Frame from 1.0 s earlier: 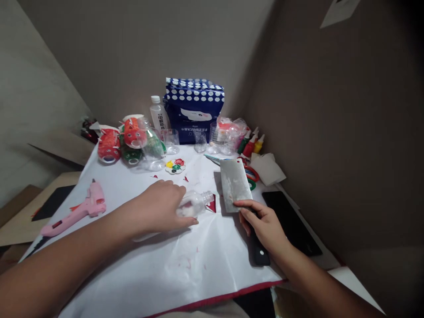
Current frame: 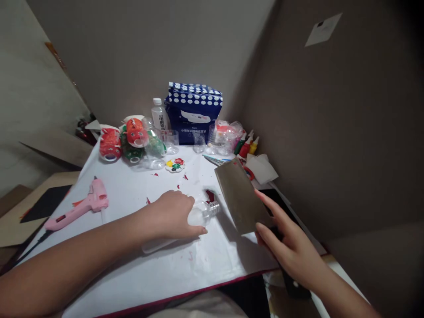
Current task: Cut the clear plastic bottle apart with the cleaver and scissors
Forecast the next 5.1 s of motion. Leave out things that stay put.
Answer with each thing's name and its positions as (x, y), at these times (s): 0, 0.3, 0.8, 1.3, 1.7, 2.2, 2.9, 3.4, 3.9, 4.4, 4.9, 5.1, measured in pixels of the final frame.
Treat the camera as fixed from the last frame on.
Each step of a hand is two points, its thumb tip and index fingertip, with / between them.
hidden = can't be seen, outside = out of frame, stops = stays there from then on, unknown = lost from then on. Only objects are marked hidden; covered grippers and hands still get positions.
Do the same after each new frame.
steel cleaver with black handle: (243, 200) (232, 201) (224, 207) (217, 204) (214, 201) (217, 203) (206, 188) (209, 186) (216, 201) (201, 182) (212, 195) (199, 179)
clear uncapped plastic bottle: (182, 223) (180, 227) (178, 230) (179, 231) (178, 231) (179, 230) (177, 229) (178, 222) stops
right hand: (257, 224)/(255, 194) (252, 240)/(247, 200) (249, 246)/(238, 203) (250, 247)/(227, 202) (251, 243)/(220, 195) (250, 247)/(227, 200) (235, 222)/(213, 183) (233, 219)/(218, 182) (247, 241)/(222, 196) (225, 217)/(209, 181) (242, 231)/(218, 190) (220, 206)/(204, 174)

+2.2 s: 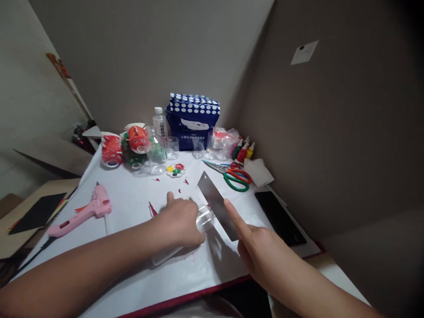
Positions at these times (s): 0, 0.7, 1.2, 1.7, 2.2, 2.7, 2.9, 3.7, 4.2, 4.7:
steel cleaver with black handle: (219, 206) (207, 191) (210, 189) (217, 203) (203, 186) (213, 198) (200, 183) (207, 191) (227, 218) (198, 180)
left hand: (204, 233)/(192, 224) (203, 228)/(191, 221) (205, 224)/(191, 218) (204, 226)/(193, 214) stops
right hand: (251, 247)/(227, 202) (235, 223)/(214, 186) (234, 221)/(218, 185) (248, 242)/(223, 199) (226, 219)/(210, 184) (242, 231)/(219, 193) (221, 208)/(205, 178) (230, 217)/(212, 183) (259, 260)/(233, 210) (219, 204)/(203, 173)

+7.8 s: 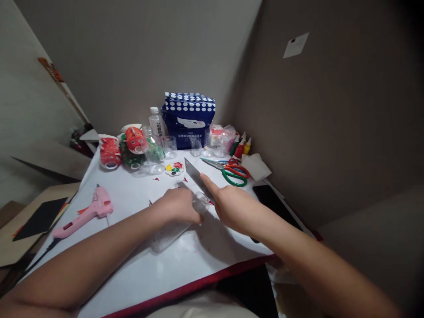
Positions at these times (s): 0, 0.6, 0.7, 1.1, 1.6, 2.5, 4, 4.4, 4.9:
steel cleaver with black handle: (199, 179) (204, 184) (199, 180) (219, 204) (206, 187) (222, 207) (220, 203) (199, 179) (219, 203)
right hand: (223, 207)/(205, 176) (227, 209)/(208, 178) (222, 205)/(205, 175) (251, 239)/(226, 196) (235, 221)/(213, 185) (258, 247)/(227, 200) (249, 240)/(227, 197) (221, 203)/(205, 173) (249, 237)/(225, 196)

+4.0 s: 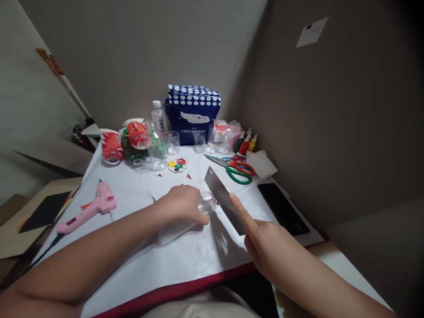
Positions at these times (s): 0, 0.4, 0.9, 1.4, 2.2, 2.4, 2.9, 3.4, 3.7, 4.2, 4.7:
steel cleaver with black handle: (225, 201) (203, 175) (225, 200) (219, 195) (225, 201) (220, 195) (222, 198) (202, 176) (228, 207) (204, 173) (212, 186)
right hand: (255, 238)/(233, 194) (226, 201)/(209, 169) (255, 236)/(231, 194) (250, 233)/(225, 192) (255, 239)/(231, 196) (250, 230)/(226, 190) (252, 237)/(227, 193) (231, 209)/(210, 174) (266, 251)/(235, 201) (229, 207)/(212, 172) (241, 220)/(221, 183)

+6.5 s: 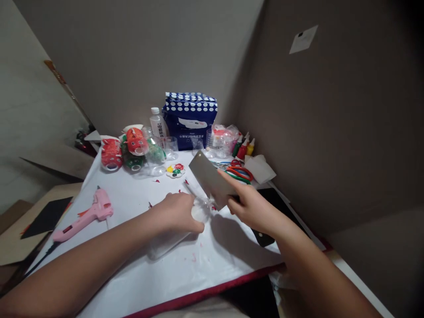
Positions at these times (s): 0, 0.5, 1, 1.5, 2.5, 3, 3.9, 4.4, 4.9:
steel cleaver with black handle: (212, 180) (228, 165) (217, 189) (212, 196) (218, 192) (215, 200) (206, 191) (212, 196) (219, 208)
clear uncapped plastic bottle: (179, 228) (181, 217) (177, 228) (176, 230) (180, 228) (178, 229) (179, 230) (178, 226) (180, 227)
left hand: (201, 225)/(190, 214) (208, 209)/(186, 205) (207, 220)/(187, 212) (206, 221)/(189, 213) (209, 218)/(190, 211) (208, 220)/(191, 215) (201, 222)/(191, 212) (202, 220)/(189, 214) (204, 222)/(189, 219)
right hand: (231, 198)/(221, 168) (238, 188)/(243, 164) (239, 220)/(230, 186) (239, 231)/(223, 194) (247, 230)/(229, 192) (248, 239)/(224, 197) (239, 223)/(212, 187) (242, 231)/(219, 190) (255, 254)/(227, 206)

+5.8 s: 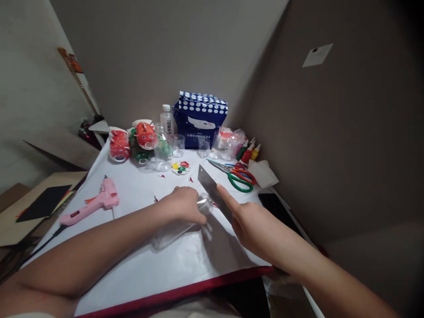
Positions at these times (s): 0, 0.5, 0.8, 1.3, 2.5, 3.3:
steel cleaver with black handle: (214, 193) (205, 178) (224, 206) (206, 180) (201, 175) (206, 180)
right hand: (238, 222)/(220, 187) (225, 207)/(212, 174) (256, 250)/(232, 204) (229, 211)/(211, 177) (223, 205)/(207, 172) (228, 210)/(211, 176)

